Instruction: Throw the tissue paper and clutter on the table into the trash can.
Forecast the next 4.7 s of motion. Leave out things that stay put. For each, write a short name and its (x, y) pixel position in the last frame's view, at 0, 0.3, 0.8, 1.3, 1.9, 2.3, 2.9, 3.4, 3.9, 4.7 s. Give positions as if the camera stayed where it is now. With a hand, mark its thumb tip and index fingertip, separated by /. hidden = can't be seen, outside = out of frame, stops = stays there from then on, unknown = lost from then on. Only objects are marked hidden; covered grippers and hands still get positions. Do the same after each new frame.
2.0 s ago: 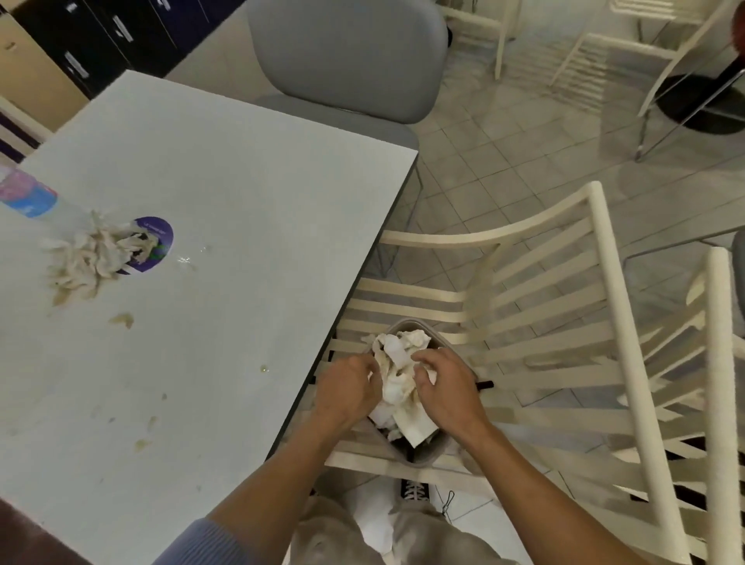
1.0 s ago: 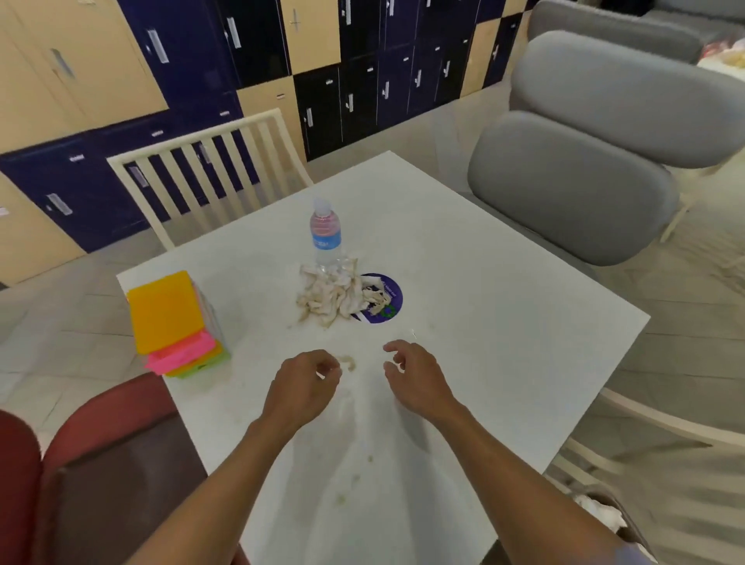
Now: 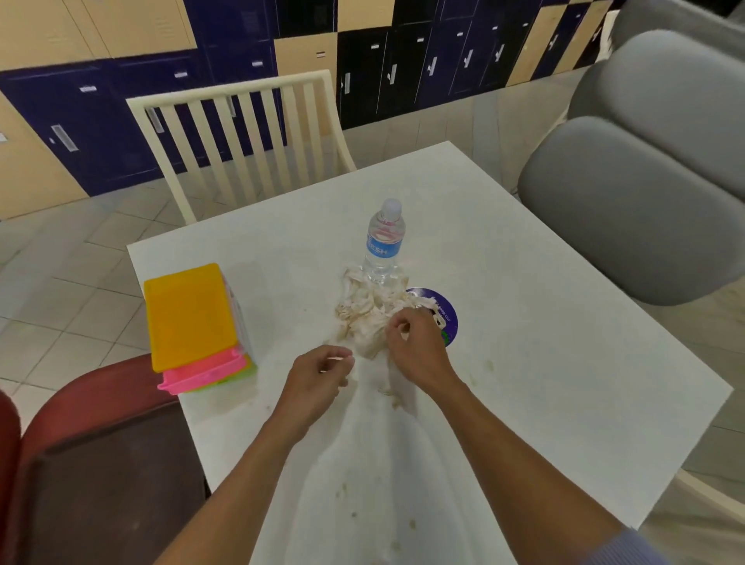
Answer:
crumpled white tissue: (372, 332) (342, 354) (326, 366) (399, 406) outside outside hidden hidden hidden hidden
small stained tissue wad: hidden (394, 313) (393, 322) (526, 387) outside outside hidden hidden hidden hidden
crumpled white tissue: hidden hidden hidden (398, 318) (398, 318) (398, 318) (398, 318) (398, 318) (398, 318) (372, 367)
left hand: (349, 358)/(354, 354) (339, 361)/(336, 377) (326, 366)/(333, 371) (411, 422)/(401, 390) outside outside outside (499, 477)/(495, 465) (379, 377)/(381, 372) (372, 364)/(375, 341)
right hand: (393, 328)/(389, 331) (358, 356)/(351, 354) (396, 315)/(395, 310) (537, 398)/(540, 404) outside outside outside (541, 493)/(530, 477) (416, 375)/(416, 341) (378, 368)/(379, 362)

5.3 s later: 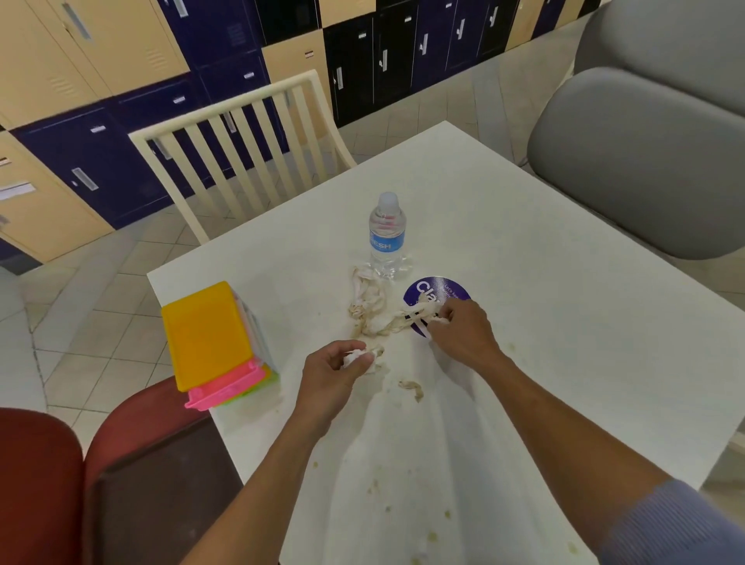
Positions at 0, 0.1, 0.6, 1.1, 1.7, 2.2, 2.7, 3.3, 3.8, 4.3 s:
crumpled white tissue: (363, 358) (372, 359) (454, 415) (588, 523) outside hidden hidden hidden hidden hidden
shredded stained tissue: (419, 315) (428, 317) (536, 410) (702, 559) outside hidden hidden hidden hidden hidden
twisted white tissue strip: hidden hidden hidden (526, 443) (526, 443) (526, 443) (532, 451) (441, 420) (360, 397) (356, 416)
thin brown-stained tissue strip: (382, 330) (382, 330) (382, 330) (382, 330) (382, 330) (382, 330) (382, 330) (382, 330) (382, 330) (409, 361)
left hand: (374, 354)/(369, 347) (381, 358)/(376, 351) (481, 431)/(472, 421) (624, 549)/(611, 535) outside outside (569, 508)/(570, 518) (444, 429)/(437, 414) (362, 397)/(364, 389) (357, 418)/(359, 413)
right hand: (440, 323)/(443, 325) (447, 324)/(451, 328) (559, 421)/(557, 422) (733, 563)/(716, 560) outside outside (580, 490)/(575, 456) (451, 429)/(456, 417) (404, 358)/(407, 338) (419, 372)/(417, 374)

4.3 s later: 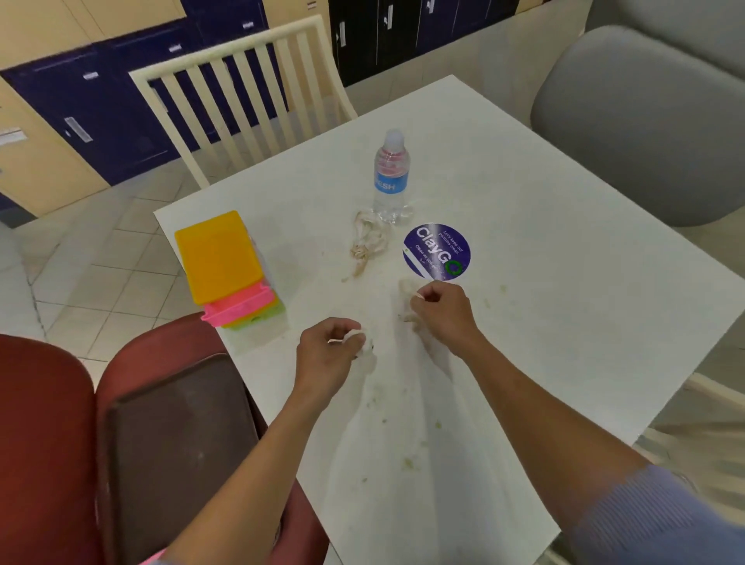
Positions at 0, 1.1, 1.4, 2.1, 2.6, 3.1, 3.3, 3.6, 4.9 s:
twisted white tissue strip: (359, 341) (671, 503) (651, 520) hidden hidden hidden hidden hidden hidden
thin brown-stained tissue strip: (409, 296) outside outside hidden hidden hidden hidden hidden hidden
long stained crumpled tissue: (368, 239) (368, 239) (368, 239) (368, 239) (368, 239) (370, 237) (372, 235) (375, 237) outside
small brown tissue scrap: (414, 320) (414, 320) (414, 320) (414, 320) (413, 319) (412, 318) (411, 309) (425, 311) outside
left hand: (360, 339)/(363, 333) (704, 531)/(712, 519) (670, 534)/(676, 530) (645, 466)/(637, 467) (435, 335)/(435, 337) (366, 260)/(360, 244) (378, 251)/(369, 233) (382, 241)/(376, 240) outside
right hand: (418, 303)/(416, 304) outside/(698, 558) outside/(691, 552) (668, 470)/(644, 446) (469, 353)/(460, 336) (416, 313)/(409, 314) (417, 305)/(410, 308) (429, 305)/(424, 309) outside

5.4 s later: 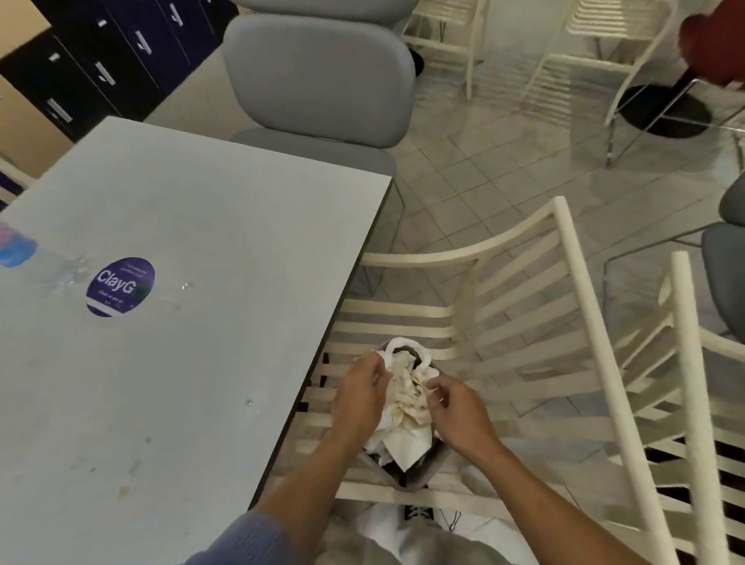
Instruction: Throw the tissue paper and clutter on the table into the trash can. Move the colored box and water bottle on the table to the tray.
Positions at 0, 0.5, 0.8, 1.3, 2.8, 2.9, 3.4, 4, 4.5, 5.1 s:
left hand: (389, 369)/(385, 375) (381, 382)/(381, 386) (298, 360)/(305, 361) (99, 348)/(109, 348) outside outside outside outside outside outside
right hand: (432, 393)/(423, 386) (402, 386)/(393, 378) (331, 353)/(323, 350) (170, 332)/(162, 332) outside outside outside outside outside outside

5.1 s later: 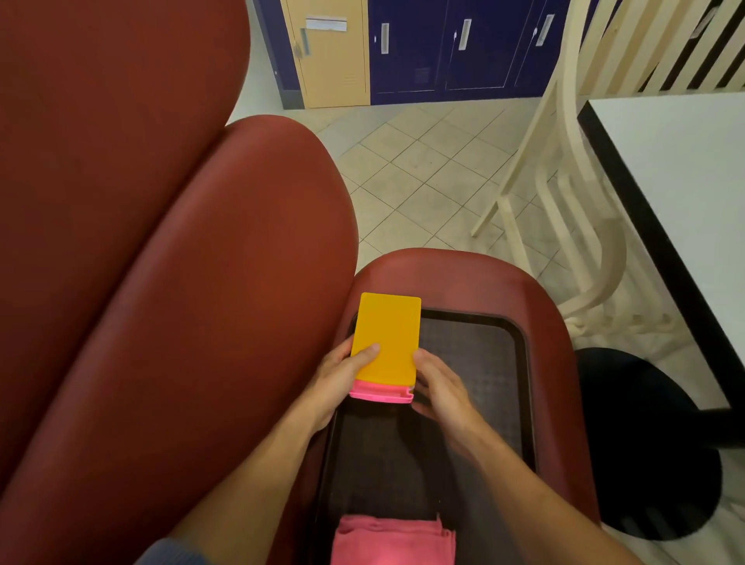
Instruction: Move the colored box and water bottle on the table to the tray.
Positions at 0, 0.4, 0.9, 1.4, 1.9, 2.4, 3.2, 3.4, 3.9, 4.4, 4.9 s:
left hand: (379, 344)/(380, 336) (386, 391)/(363, 317) (359, 377)/(360, 334) (357, 389)/(354, 353) (347, 402)/(323, 361) (437, 379)/(415, 320) outside outside outside outside outside
right hand: (414, 351)/(406, 347) (391, 375)/(413, 332) (395, 383)/(409, 332) (395, 395)/(401, 359) (409, 409)/(425, 364) (545, 373)/(550, 322) unknown

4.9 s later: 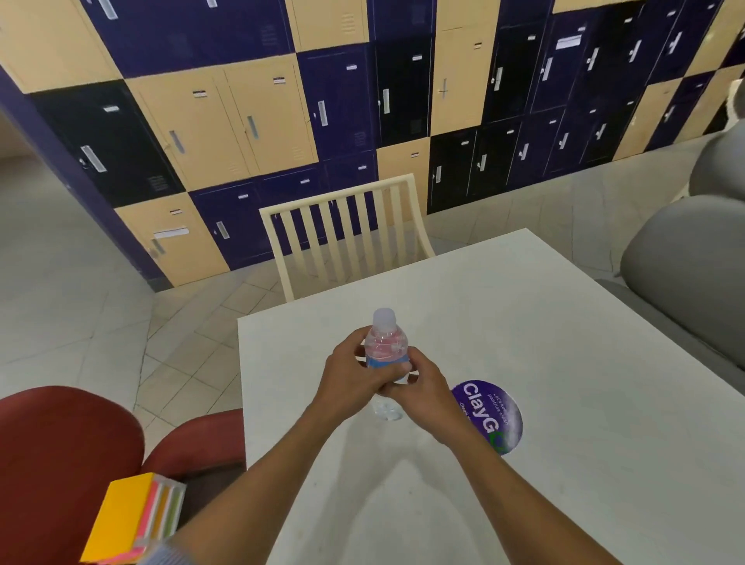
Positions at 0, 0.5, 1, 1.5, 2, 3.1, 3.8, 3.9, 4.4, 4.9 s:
clear water bottle with blue label: (387, 363) (216, 446) (91, 506) (159, 497) (175, 507) (167, 488) stops
left hand: (405, 363)/(385, 329) (213, 461)/(205, 419) (87, 525)/(97, 476) (113, 532)/(120, 491) (130, 547)/(137, 493) (125, 552)/(136, 493) outside outside outside/(121, 564) outside/(105, 528)
right hand: (374, 379)/(385, 349) (177, 482)/(204, 434) (62, 541)/(93, 490) (135, 519)/(165, 482) (157, 525)/(181, 489) (157, 505)/(186, 470) outside outside outside outside/(170, 538)

